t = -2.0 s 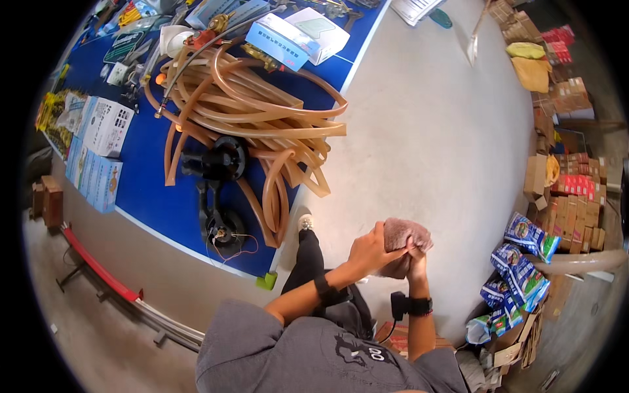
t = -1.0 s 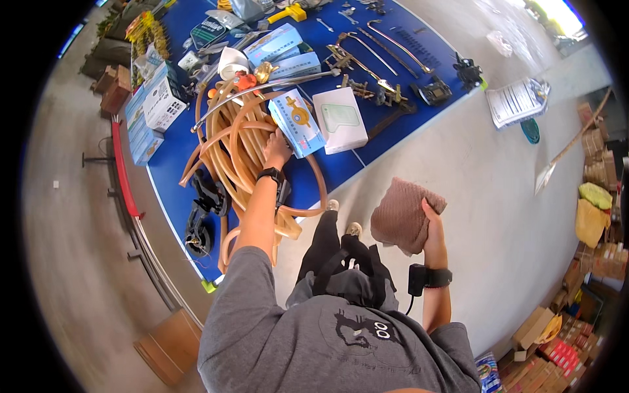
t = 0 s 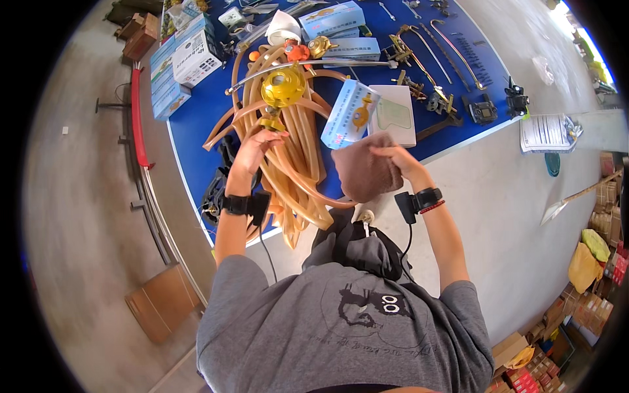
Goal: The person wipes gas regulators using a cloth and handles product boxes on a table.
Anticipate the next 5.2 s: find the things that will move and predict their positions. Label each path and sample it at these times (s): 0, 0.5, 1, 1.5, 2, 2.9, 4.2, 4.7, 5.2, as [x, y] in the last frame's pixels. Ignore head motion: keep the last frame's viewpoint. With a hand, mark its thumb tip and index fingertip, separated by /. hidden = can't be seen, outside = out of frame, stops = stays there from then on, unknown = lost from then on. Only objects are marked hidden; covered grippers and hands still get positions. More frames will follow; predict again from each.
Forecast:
pinkish-brown cloth: [367, 168] [416, 125] [425, 150] [441, 176] [420, 186] [454, 174] [449, 181] [442, 196] [430, 180]
yellow gas regulator: [281, 90] [361, 113] [402, 101] [406, 124] [384, 163] [419, 193] [423, 164] [425, 187] [403, 178]
left hand: [272, 131]/[278, 124] [346, 166]/[353, 143] [385, 152]/[382, 136] [387, 164]/[380, 151] [386, 176]/[388, 173] [374, 218]/[387, 214] [403, 194]/[388, 157] [431, 210]/[429, 141] [420, 189]/[398, 140]
right hand: [374, 148]/[367, 141] [458, 130]/[426, 105] [409, 152]/[418, 138] [441, 182]/[447, 149] [419, 186]/[424, 153] [439, 170]/[444, 151] [451, 177]/[432, 149] [446, 187]/[426, 167] [450, 167]/[436, 151]

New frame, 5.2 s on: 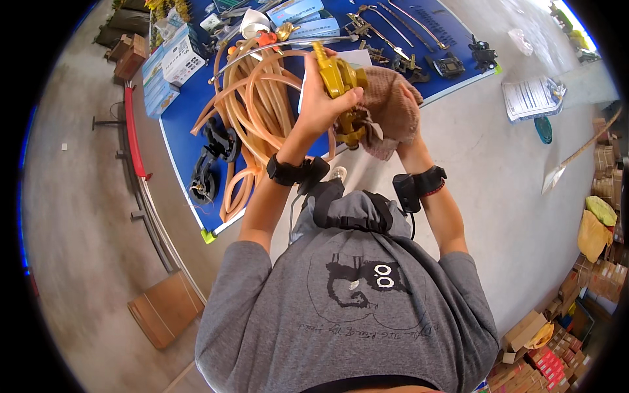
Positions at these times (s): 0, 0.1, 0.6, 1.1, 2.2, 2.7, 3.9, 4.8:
pinkish-brown cloth: [389, 110] [393, 108] [380, 126] [340, 182] [137, 251] [121, 196] [125, 63] outside
yellow gas regulator: [341, 84] [324, 79] [315, 89] [275, 150] [128, 265] [99, 223] [122, 55] outside
left hand: [360, 91]/[332, 57] [349, 84]/[314, 51] [348, 90]/[286, 67] [283, 144]/[248, 138] [123, 262]/[125, 269] [93, 224]/[96, 223] [118, 54]/[122, 58] outside
right hand: [404, 92]/[389, 83] [421, 91]/[396, 80] [371, 116]/[364, 104] [343, 145]/[327, 147] [132, 253]/[132, 247] [115, 191]/[119, 187] [124, 57]/[128, 56] outside

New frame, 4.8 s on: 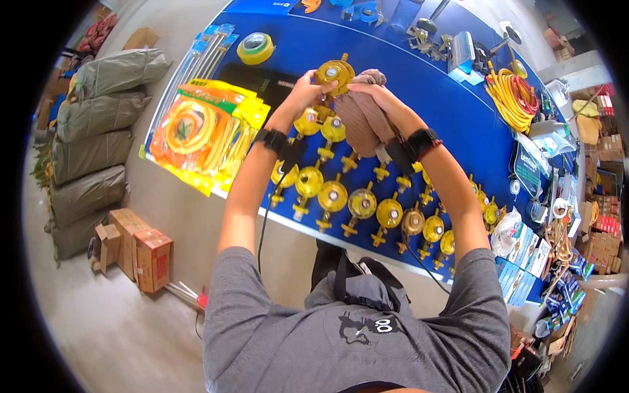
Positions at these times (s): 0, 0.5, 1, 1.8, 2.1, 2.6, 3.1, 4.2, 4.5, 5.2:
pinkish-brown cloth: [364, 118] [353, 93] [355, 100] [352, 97] [401, 109] [465, 269] [479, 354] [541, 316] [548, 300] [551, 286]
left hand: [338, 82]/[328, 75] [330, 71]/[319, 68] [334, 79]/[323, 75] [325, 81]/[309, 79] [330, 79]/[318, 66] [456, 268]/[458, 255] [483, 355]/[487, 345] [554, 274]/[554, 270] [559, 245]/[560, 240] [555, 215]/[556, 207]
right hand: [352, 84]/[351, 85] [335, 82]/[343, 83] [339, 89]/[344, 89] [338, 85]/[349, 84] [421, 91]/[408, 91] [479, 271]/[482, 257] [480, 357]/[480, 347] [543, 319]/[543, 313] [551, 301]/[550, 296] [553, 288]/[551, 283]

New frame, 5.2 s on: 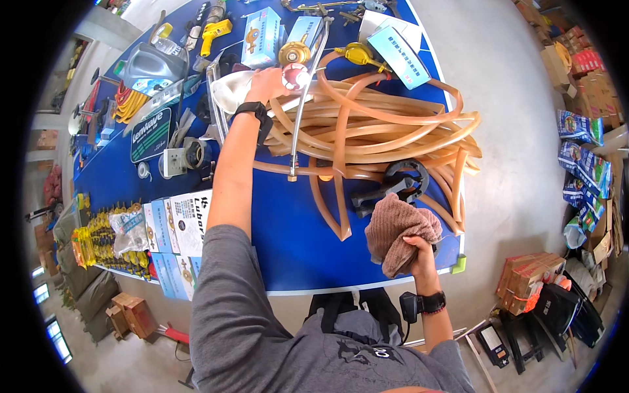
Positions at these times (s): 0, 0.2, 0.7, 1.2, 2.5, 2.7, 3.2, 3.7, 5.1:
pinkish-brown cloth: [400, 232] [401, 229] [402, 263] [363, 325] [226, 367] [220, 362] [206, 344] [220, 361] [224, 389]
orange gas regulator: [294, 77] [295, 77] [357, 263] [332, 357] outside [212, 379] [226, 378] [215, 380] [206, 384]
left hand: [289, 91]/[279, 79] [291, 96]/[277, 91] [367, 260]/[364, 249] [338, 345]/[326, 340] [234, 386]/[233, 382] [226, 371]/[225, 369] [237, 371]/[234, 369] [231, 382]/[220, 366] [200, 372]/[202, 369]
right hand: [407, 239]/[405, 222] [411, 237]/[407, 219] [423, 298]/[417, 221] [351, 336]/[345, 316] [207, 371]/[202, 352] [202, 365]/[202, 347] [190, 342]/[194, 334] [208, 359]/[207, 357] [233, 388]/[220, 391]

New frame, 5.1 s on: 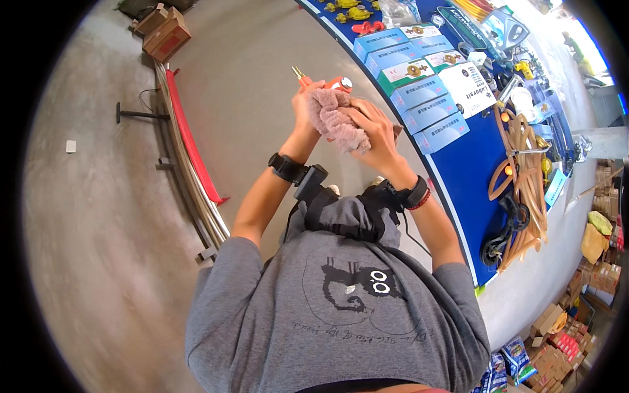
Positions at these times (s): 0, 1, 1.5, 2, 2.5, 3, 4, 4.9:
pinkish-brown cloth: [340, 121] [390, 118] [356, 143] [355, 150] [398, 142] [354, 137] [348, 135] [388, 43]
orange gas regulator: [327, 88] [307, 95] [328, 99] [321, 102] [306, 117] [328, 106] [307, 97] [328, 25]
left hand: [321, 81]/[324, 84] [298, 66]/[306, 74] [311, 71]/[322, 75] [304, 77]/[316, 78] [299, 81]/[308, 94] [309, 81]/[321, 86] [290, 71]/[308, 74] [327, 11]/[332, 21]
right hand: [345, 136]/[343, 114] [388, 112]/[388, 98] [346, 134]/[345, 109] [348, 154]/[345, 125] [426, 135]/[412, 82] [334, 131]/[359, 98] [340, 108]/[340, 101] [385, 31]/[388, 29]

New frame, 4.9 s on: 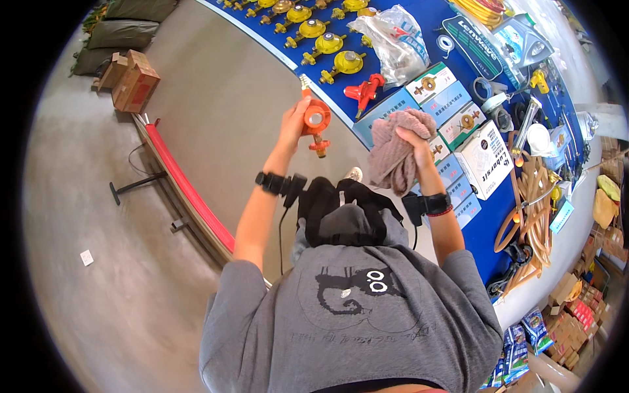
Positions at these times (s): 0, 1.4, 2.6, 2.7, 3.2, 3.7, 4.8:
pinkish-brown cloth: [398, 149] [349, 125] [341, 118] [339, 118] [339, 115] [333, 129] [339, 102]
orange gas regulator: [314, 118] [351, 59] [360, 73] [360, 75] [361, 75] [368, 76] [387, 71]
red gas regulator: [365, 92] [365, 92] [365, 92] [365, 92] [365, 92] [362, 96] [378, 84]
left hand: [308, 99]/[317, 104] [357, 60]/[360, 58] [350, 89]/[364, 76] [342, 90]/[362, 78] [330, 94]/[360, 77] [340, 88]/[369, 75] [366, 78]/[393, 63]
right hand: [394, 133]/[395, 118] [353, 106]/[356, 104] [355, 101]/[355, 102] [355, 103]/[355, 104] [357, 105]/[359, 106] [333, 113]/[348, 121] [352, 86]/[356, 97]

